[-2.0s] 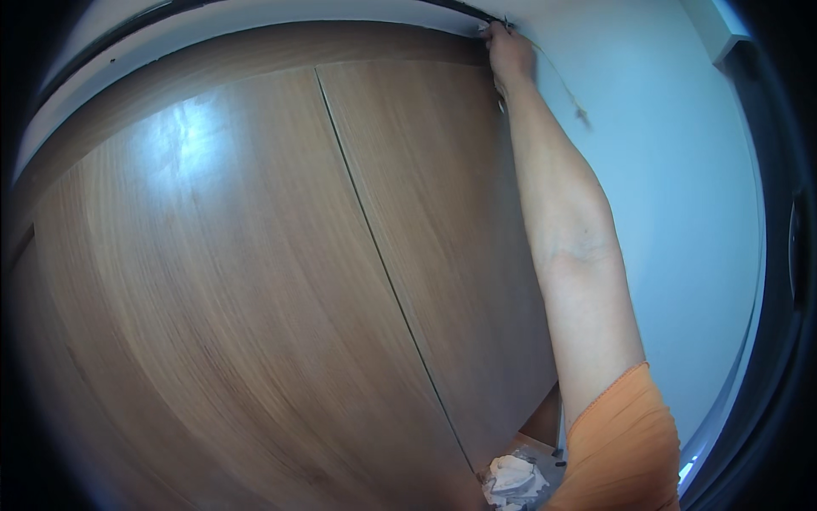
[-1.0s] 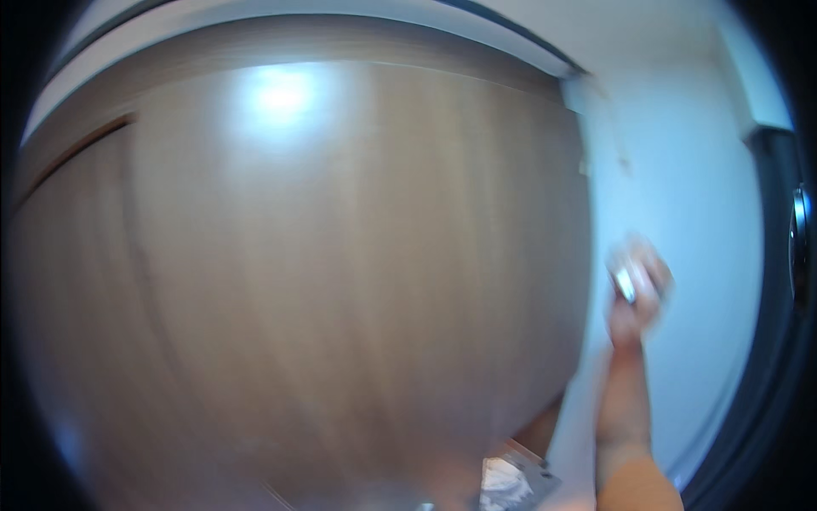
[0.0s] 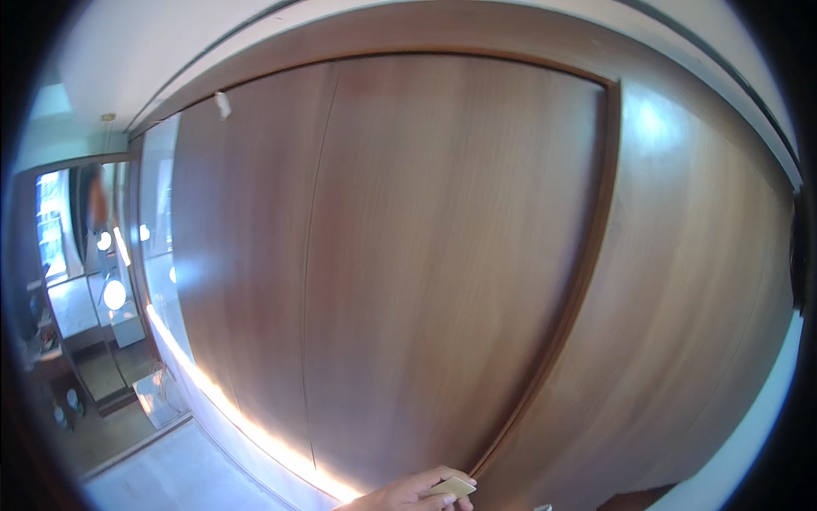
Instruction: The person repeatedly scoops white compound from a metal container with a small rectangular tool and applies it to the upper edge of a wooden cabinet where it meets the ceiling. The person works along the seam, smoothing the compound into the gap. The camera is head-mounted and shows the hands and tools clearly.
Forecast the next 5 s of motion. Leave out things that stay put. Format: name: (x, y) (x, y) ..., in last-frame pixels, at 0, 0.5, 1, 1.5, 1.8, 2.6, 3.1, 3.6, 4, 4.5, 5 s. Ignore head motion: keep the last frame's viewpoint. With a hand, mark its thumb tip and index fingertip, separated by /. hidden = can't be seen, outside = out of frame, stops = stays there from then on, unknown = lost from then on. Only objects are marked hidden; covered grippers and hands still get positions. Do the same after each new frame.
wide metal scraper with cream grip: hidden outside outside outside outside outside (596, 500) (601, 470) (617, 455) (600, 444) (574, 429)
cream rectangular plastic spreader: (453, 488) outside outside outside outside outside outside (631, 494) (647, 485) (766, 342) (790, 200)
left hand: (447, 500)/(463, 486) outside outside outside outside outside (577, 504)/(589, 490) (592, 486)/(600, 455) (610, 471)/(609, 430) (592, 455)/(588, 417) (555, 447)/(545, 409)
right hand: outside outside outside outside outside outside outside outside/(628, 485) (639, 502)/(647, 482) (771, 354)/(769, 334) (791, 201)/(789, 195)

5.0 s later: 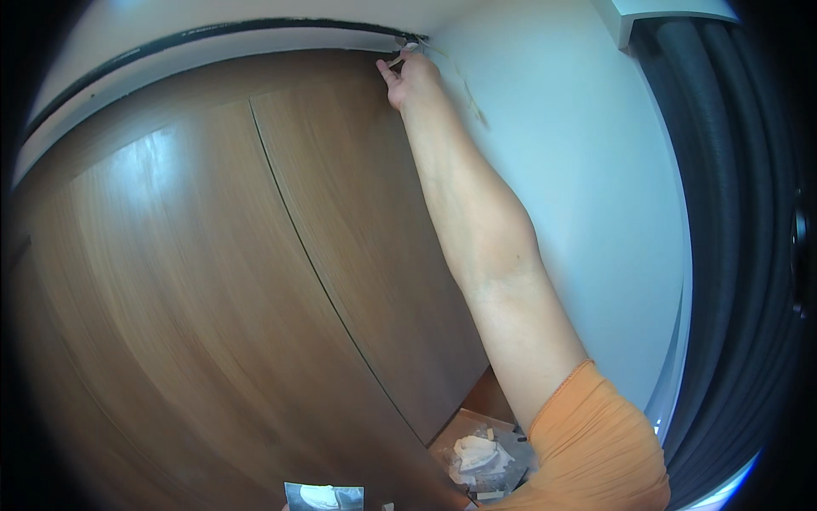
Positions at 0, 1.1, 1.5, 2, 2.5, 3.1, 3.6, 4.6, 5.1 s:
wide metal scraper with cream grip: (324, 500) hidden hidden (323, 459) (296, 441) (263, 461) (270, 490) hidden hidden
cream rectangular plastic spreader: (403, 54) hidden hidden (376, 220) (360, 412) (383, 318) (426, 74) hidden hidden
left hand: outside/(288, 500) outside/(296, 490) outside/(298, 490) (312, 484)/(289, 423) (303, 460)/(268, 410) (271, 482)/(214, 430) (282, 509)/(229, 463) outside/(237, 502) outside/(241, 499)
right hand: (405, 52)/(402, 50) (394, 41)/(397, 40) (390, 46)/(390, 45) (399, 253)/(376, 209) (401, 439)/(342, 426) (409, 330)/(382, 305) (431, 79)/(426, 80) (403, 55)/(410, 60) (395, 52)/(403, 54)

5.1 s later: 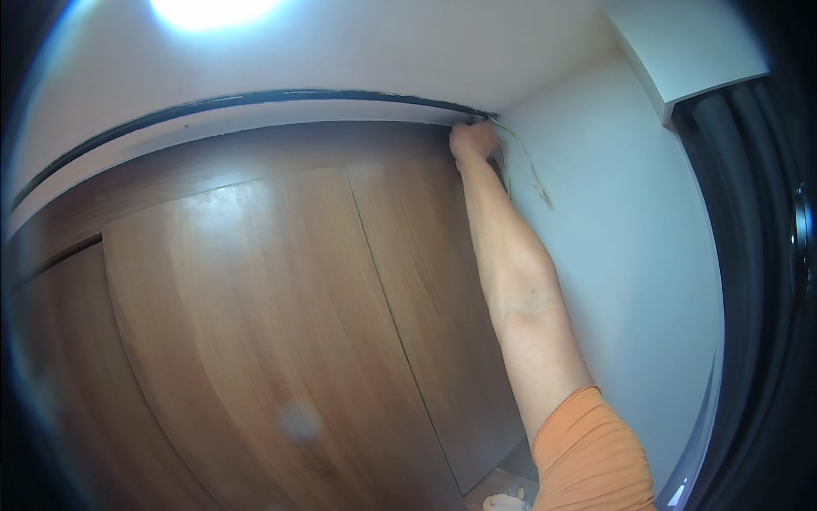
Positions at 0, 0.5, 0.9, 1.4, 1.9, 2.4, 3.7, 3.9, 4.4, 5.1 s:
wide metal scraper with cream grip: hidden hidden outside (404, 486) (385, 505) (433, 510) (417, 499) (419, 498) (395, 483) (396, 485)
cream rectangular plastic spreader: hidden (470, 145) (491, 333) (441, 475) (445, 454) (460, 479) (498, 432) (502, 429) (475, 443) (456, 455)
left hand: outside outside outside/(367, 490) (369, 486)/(398, 455) (347, 507)/(378, 468) (402, 497)/(430, 485) (383, 489)/(403, 474) (383, 489)/(403, 474) (377, 477)/(394, 461) (381, 477)/(396, 463)
right hand: (458, 126)/(465, 127) (476, 140)/(471, 150) (506, 352)/(491, 326) (485, 478)/(434, 476) (488, 460)/(452, 457) (475, 485)/(462, 489) (536, 444)/(499, 434) (539, 442)/(502, 432) (494, 455)/(466, 457) (479, 466)/(462, 464)

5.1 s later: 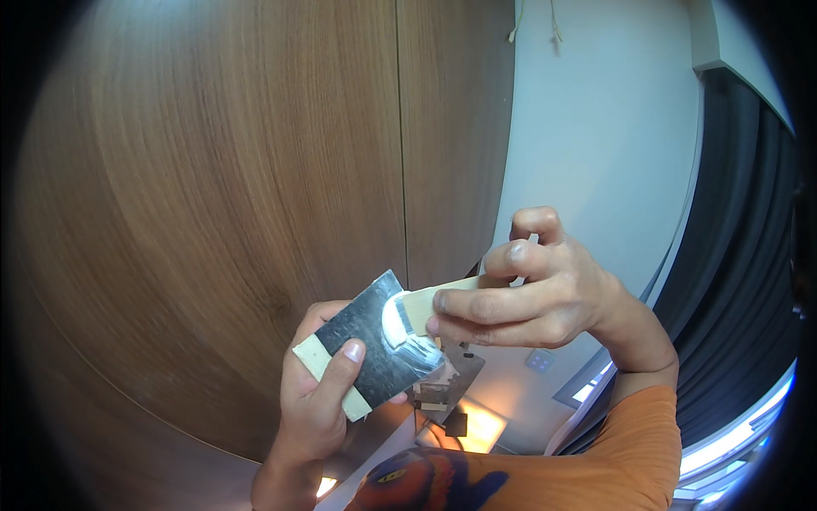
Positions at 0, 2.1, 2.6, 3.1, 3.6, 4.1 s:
wide metal scraper with cream grip: (369, 346) hidden hidden hidden (344, 293) (343, 307)
cream rectangular plastic spreader: (444, 304) hidden hidden (496, 6) (447, 253) (409, 264)
right hand: (470, 322)/(456, 318) outside outside (495, 17)/outside (463, 274)/(438, 262) (439, 286)/(415, 282)

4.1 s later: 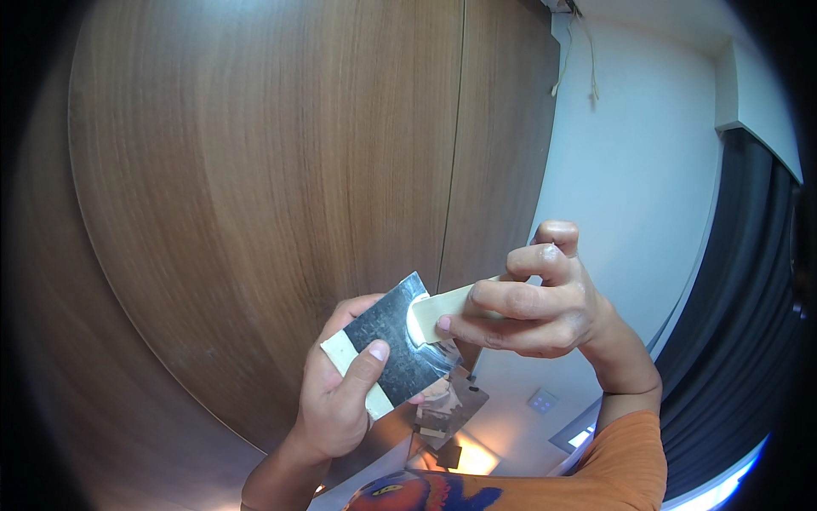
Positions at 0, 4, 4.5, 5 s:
wide metal scraper with cream grip: (389, 346) hidden hidden (404, 356)
cream rectangular plastic spreader: (452, 310) hidden hidden (568, 67)
right hand: (475, 331)/(459, 328) (551, 12)/(548, 17) outside/(556, 4) (567, 77)/(567, 65)

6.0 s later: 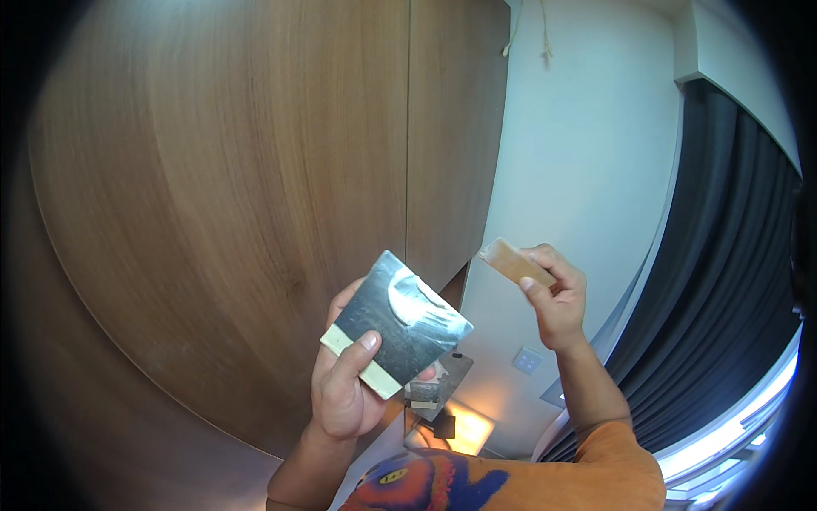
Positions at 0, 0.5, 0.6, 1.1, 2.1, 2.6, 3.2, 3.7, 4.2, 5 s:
wide metal scraper with cream grip: (394, 324) (397, 300) (402, 301) (392, 297) (364, 349) (377, 332) (378, 314) (377, 318) (365, 324) (308, 316)
cream rectangular plastic spreader: (516, 266) (485, 292) (481, 285) (456, 269) outside hidden hidden hidden outside (342, 305)
left hand: (364, 328)/(371, 282) (380, 319)/(367, 267) (388, 323)/(369, 265) (395, 314)/(396, 266) (357, 368)/(364, 346) (378, 347)/(392, 326) (379, 338)/(394, 318) (380, 337)/(394, 316) (360, 332)/(373, 309) (279, 299)/(313, 281)
right hand: (517, 281)/(514, 254) (492, 293)/(482, 284) (489, 288)/(477, 280) (464, 272)/(449, 261) outside outside outside outside outside (359, 329)/(324, 297)

